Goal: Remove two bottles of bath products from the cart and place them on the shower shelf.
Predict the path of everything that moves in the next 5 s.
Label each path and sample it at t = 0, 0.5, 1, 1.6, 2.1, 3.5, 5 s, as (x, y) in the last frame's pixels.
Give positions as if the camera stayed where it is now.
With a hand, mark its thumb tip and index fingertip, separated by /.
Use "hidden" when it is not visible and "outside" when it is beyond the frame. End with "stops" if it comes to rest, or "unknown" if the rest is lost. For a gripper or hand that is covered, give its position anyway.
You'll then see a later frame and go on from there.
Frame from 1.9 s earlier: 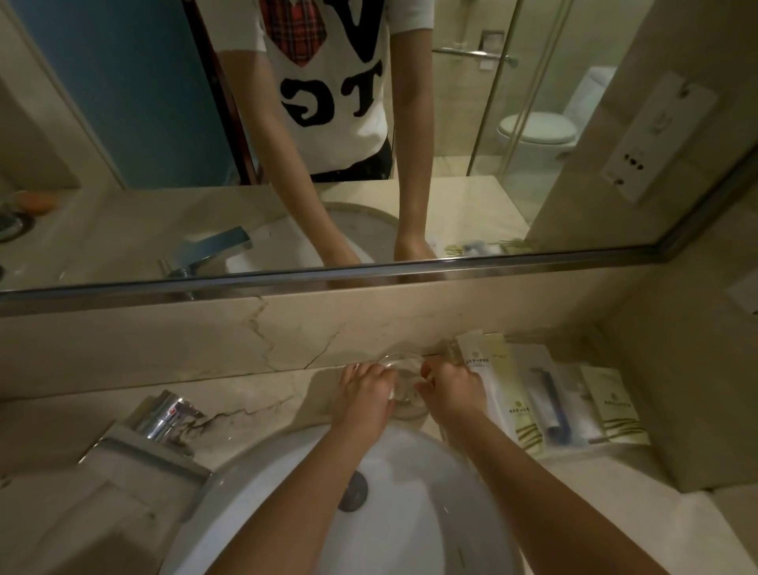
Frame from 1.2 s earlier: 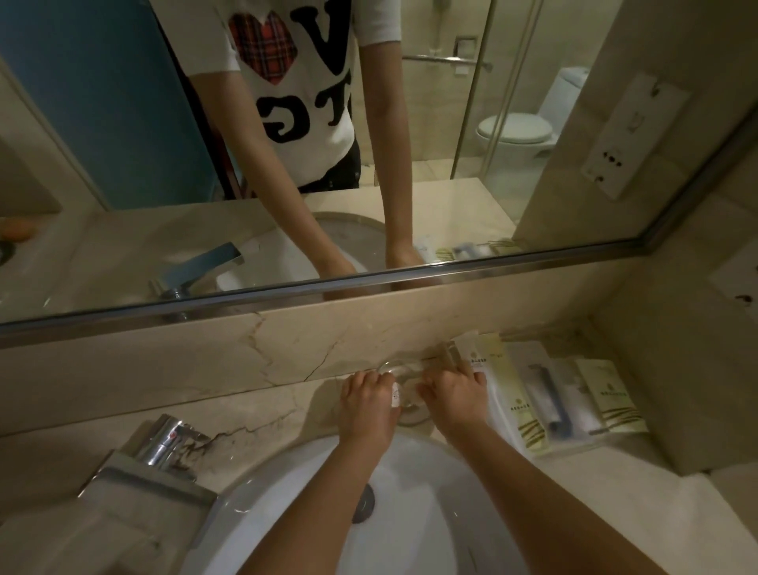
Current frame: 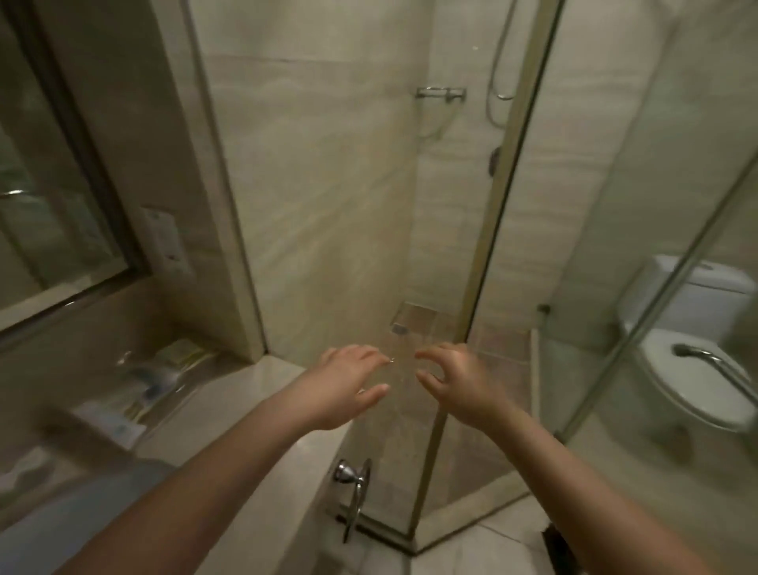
left hand: (394, 379)/(396, 347) outside unknown
right hand: (414, 365)/(410, 346) outside unknown

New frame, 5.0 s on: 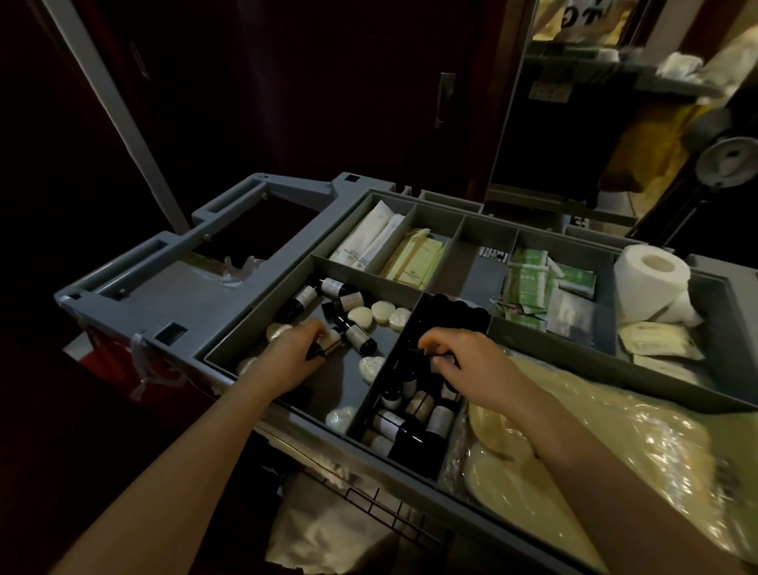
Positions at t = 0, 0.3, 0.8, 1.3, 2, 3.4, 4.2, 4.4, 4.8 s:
small dark bottle with beige label: (326, 344) (326, 338) (333, 339) (192, 375) hidden hidden hidden hidden hidden
small dark bottle with white label: hidden hidden (425, 337) (285, 331) hidden hidden hidden hidden hidden
left hand: (322, 355)/(328, 325) (330, 341)/(326, 324) (326, 328)/(328, 308) (208, 347)/(209, 319) unknown
right hand: (434, 354)/(415, 344) (410, 378)/(394, 344) (425, 315)/(418, 298) (284, 297)/(254, 275) unknown

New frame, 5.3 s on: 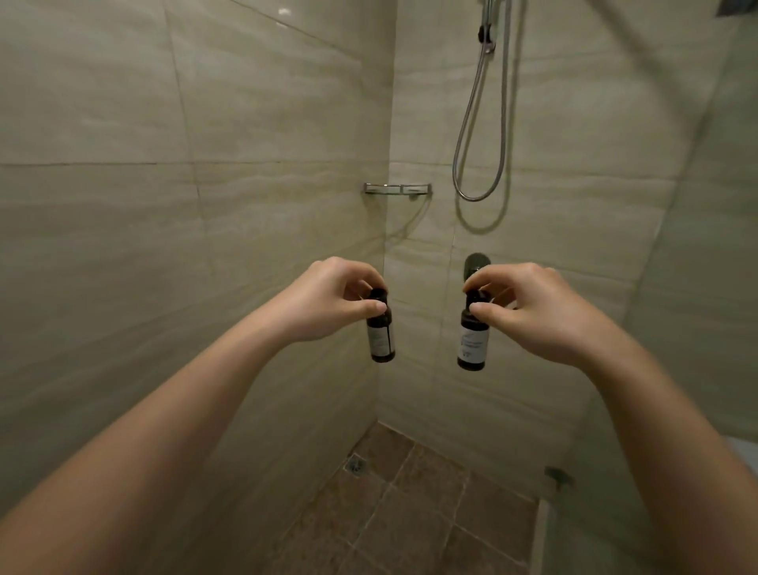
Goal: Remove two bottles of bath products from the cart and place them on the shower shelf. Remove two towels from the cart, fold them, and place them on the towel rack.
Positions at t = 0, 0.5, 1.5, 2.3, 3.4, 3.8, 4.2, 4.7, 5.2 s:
small dark bottle with beige label: (380, 328) (360, 212) (396, 161) (394, 177) (394, 177) (394, 176) (394, 176) (394, 176) hidden
small dark bottle with white label: (474, 333) (416, 204) (414, 158) (405, 177) (405, 177) (405, 178) (405, 178) (405, 178) hidden
left hand: (383, 303)/(387, 295) (365, 206)/(369, 203) (395, 155)/(398, 152) (397, 167)/(393, 166) (394, 168)/(395, 169) (395, 166)/(394, 160) (383, 176)/(380, 166) (346, 199)/(333, 193) (320, 232)/(288, 223)
right hand: (468, 304)/(458, 297) (417, 190)/(413, 188) (413, 150)/(409, 148) (400, 172)/(397, 170) (401, 170)/(398, 169) (399, 167)/(397, 163) (387, 171)/(384, 165) (350, 196)/(341, 190) (306, 241)/(289, 231)

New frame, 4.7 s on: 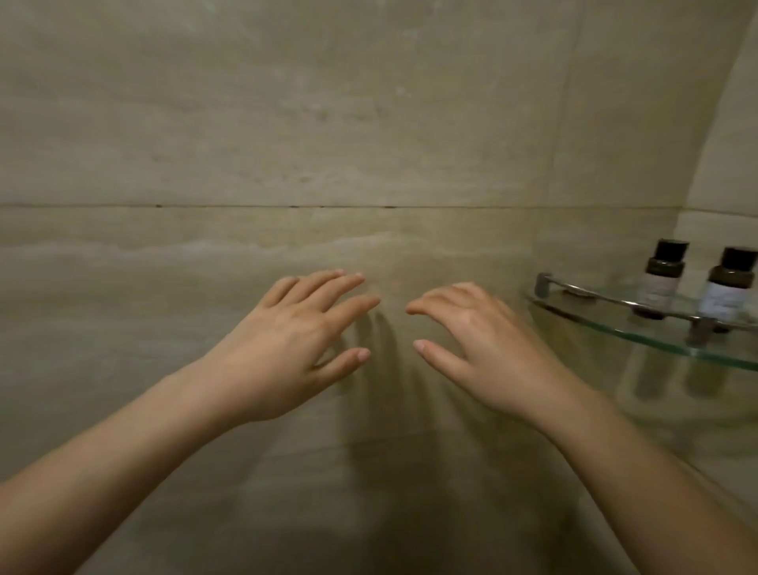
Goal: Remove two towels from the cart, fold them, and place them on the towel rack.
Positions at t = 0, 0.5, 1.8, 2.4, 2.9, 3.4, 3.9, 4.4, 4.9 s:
left hand: (369, 350)/(368, 305) outside unknown
right hand: (404, 335)/(397, 301) outside unknown

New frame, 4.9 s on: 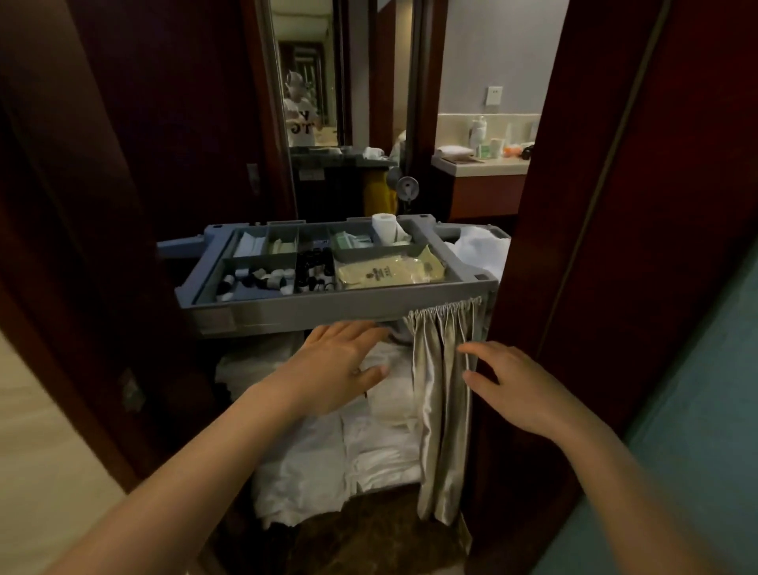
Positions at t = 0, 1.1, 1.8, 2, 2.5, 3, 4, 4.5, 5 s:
white waffle-textured towel: (481, 250) (481, 250) (491, 248) (492, 253) (493, 257) (492, 259) (486, 238) (477, 210) (436, 161)
left hand: (392, 361)/(395, 319) (418, 244)/(424, 235) (458, 250)/(458, 253) (456, 259)/(461, 257) (453, 270)/(472, 259) (460, 261)/(464, 261) (465, 233)/(469, 231) (468, 192)/(472, 190) (421, 127)/(422, 125)
right hand: (459, 365)/(449, 334) (447, 241)/(447, 237) (467, 264)/(480, 254) (470, 265)/(485, 258) (474, 266)/(486, 258) (462, 279)/(475, 264) (480, 239)/(480, 240) (498, 208)/(501, 207) (454, 145)/(457, 146)

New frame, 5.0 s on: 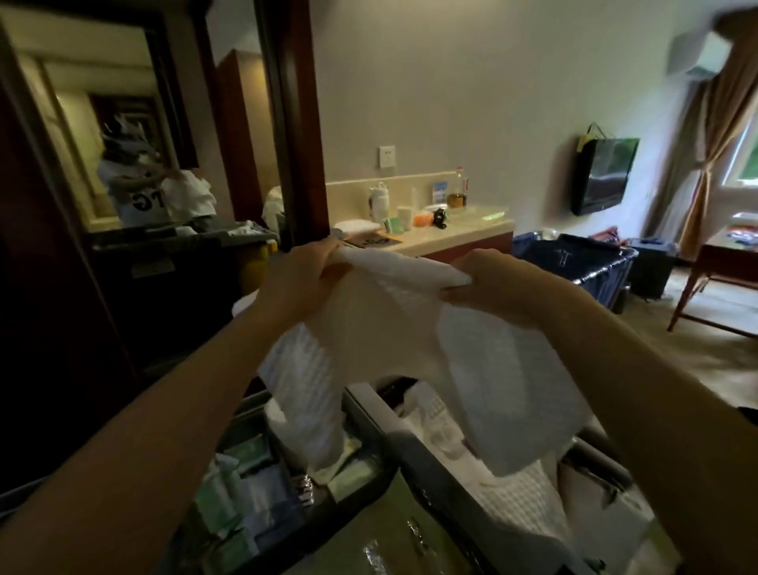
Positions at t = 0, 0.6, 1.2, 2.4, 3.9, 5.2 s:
white waffle-textured towel: (403, 332) (243, 404) hidden hidden hidden hidden
left hand: (348, 255)/(345, 247) (136, 255)/(136, 258) unknown
right hand: (437, 295)/(437, 290) (277, 293)/(281, 290) unknown

